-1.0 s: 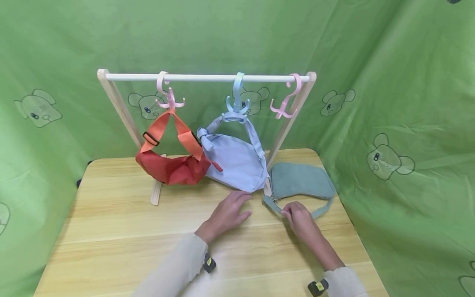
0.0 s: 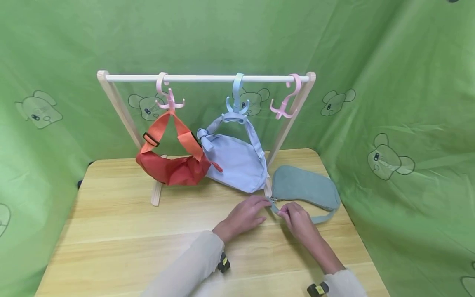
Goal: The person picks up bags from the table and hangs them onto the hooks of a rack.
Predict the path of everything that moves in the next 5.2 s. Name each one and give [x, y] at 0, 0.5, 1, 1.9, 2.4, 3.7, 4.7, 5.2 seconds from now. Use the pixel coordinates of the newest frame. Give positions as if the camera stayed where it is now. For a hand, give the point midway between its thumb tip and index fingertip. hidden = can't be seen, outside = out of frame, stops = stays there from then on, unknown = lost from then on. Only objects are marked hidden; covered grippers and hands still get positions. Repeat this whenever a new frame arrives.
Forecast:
gray-green shoulder bag: [305, 187] [306, 189] [306, 190] [306, 191] [303, 194] [297, 205] stops
left hand: [279, 209] [283, 210] [283, 212] [283, 206] [287, 201] [291, 195] [285, 181] [283, 175]
right hand: [292, 212] [289, 212] [288, 214] [295, 206] [303, 200] [311, 194] [315, 175] [316, 170]

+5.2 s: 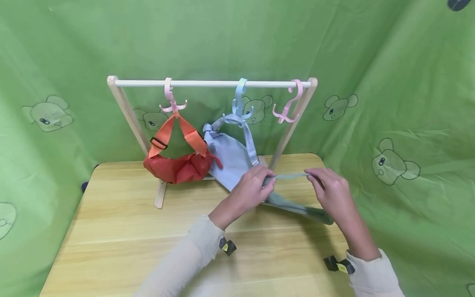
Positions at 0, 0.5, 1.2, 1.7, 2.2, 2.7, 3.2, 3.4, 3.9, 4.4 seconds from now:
gray-green shoulder bag: [295, 208] [288, 210] [285, 205] [284, 198] [284, 195] [284, 193] [285, 190] [285, 189] [285, 185] [285, 183]
left hand: [285, 178] [284, 171] [286, 157] [283, 147] [282, 141] [282, 138] [282, 132] [280, 131] [279, 126] [279, 123]
right hand: [318, 173] [321, 167] [325, 152] [323, 140] [324, 135] [323, 130] [323, 125] [322, 124] [320, 118] [321, 115]

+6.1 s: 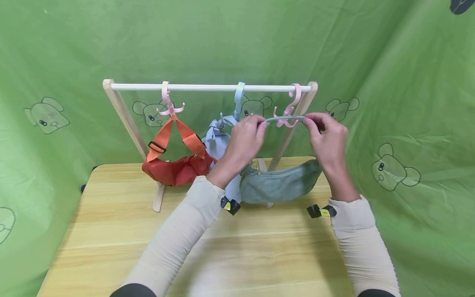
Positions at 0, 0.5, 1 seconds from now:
right hand: [317, 118] [316, 123] [313, 128]

